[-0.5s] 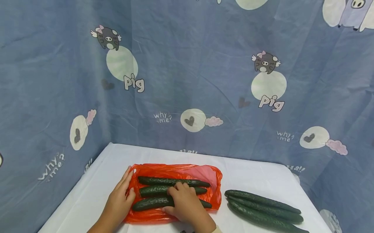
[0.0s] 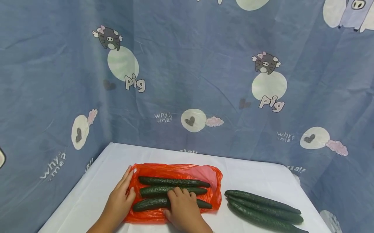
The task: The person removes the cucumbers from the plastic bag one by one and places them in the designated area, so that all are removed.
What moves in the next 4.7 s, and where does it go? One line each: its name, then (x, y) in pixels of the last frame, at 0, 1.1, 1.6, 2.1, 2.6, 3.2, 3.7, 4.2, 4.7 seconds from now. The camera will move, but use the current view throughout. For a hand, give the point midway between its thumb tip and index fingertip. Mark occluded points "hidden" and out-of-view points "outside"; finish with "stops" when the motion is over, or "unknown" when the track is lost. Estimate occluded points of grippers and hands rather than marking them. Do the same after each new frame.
dark green cucumber: (172, 203) (173, 203) (172, 201) (173, 198) (175, 195) (195, 197) (213, 202) (224, 206) (236, 211)
right hand: (160, 204) (160, 204) (160, 202) (161, 198) (163, 196) (182, 196) (199, 201) (207, 205) (218, 209)

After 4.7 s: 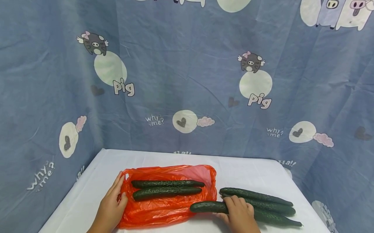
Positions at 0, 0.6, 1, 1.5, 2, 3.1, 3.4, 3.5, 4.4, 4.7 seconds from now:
dark green cucumber: (231, 208) (246, 217) (255, 220) (263, 224) stops
right hand: (213, 208) (229, 216) (238, 217) (246, 221) (250, 223) (248, 223) (240, 222) (237, 221) (198, 206) (185, 203)

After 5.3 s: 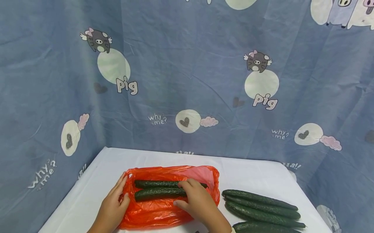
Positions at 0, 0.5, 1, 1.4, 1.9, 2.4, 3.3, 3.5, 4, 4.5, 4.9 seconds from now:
dark green cucumber: (169, 192) (169, 192) (169, 193) (169, 194) (170, 197) (169, 198) (170, 192) (171, 189) (173, 183) (189, 174) (210, 170)
right hand: (170, 193) (161, 190) (159, 194) (158, 198) (157, 200) (158, 199) (161, 193) (163, 190) (166, 185) (180, 175) (199, 170)

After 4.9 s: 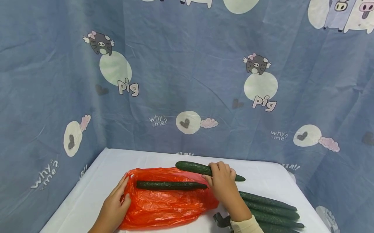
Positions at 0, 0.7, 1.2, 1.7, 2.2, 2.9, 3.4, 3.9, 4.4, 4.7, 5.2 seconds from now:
dark green cucumber: (210, 171) (239, 175) (251, 182) (257, 188) stops
right hand: (200, 171) (228, 175) (237, 181) (242, 187) (243, 187) (243, 186) (239, 182) (220, 178) (203, 181) (190, 178) (177, 178)

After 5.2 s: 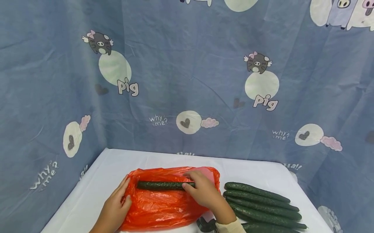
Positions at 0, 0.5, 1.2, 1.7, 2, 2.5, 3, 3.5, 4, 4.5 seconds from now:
dark green cucumber: (172, 186) (172, 186) (173, 186) (174, 186) (174, 186) (174, 186) (173, 183) (172, 181) (178, 183) (198, 194)
right hand: (177, 178) (165, 181) (160, 186) (162, 186) (163, 186) (163, 185) (163, 184) (163, 180) (170, 183) (189, 193)

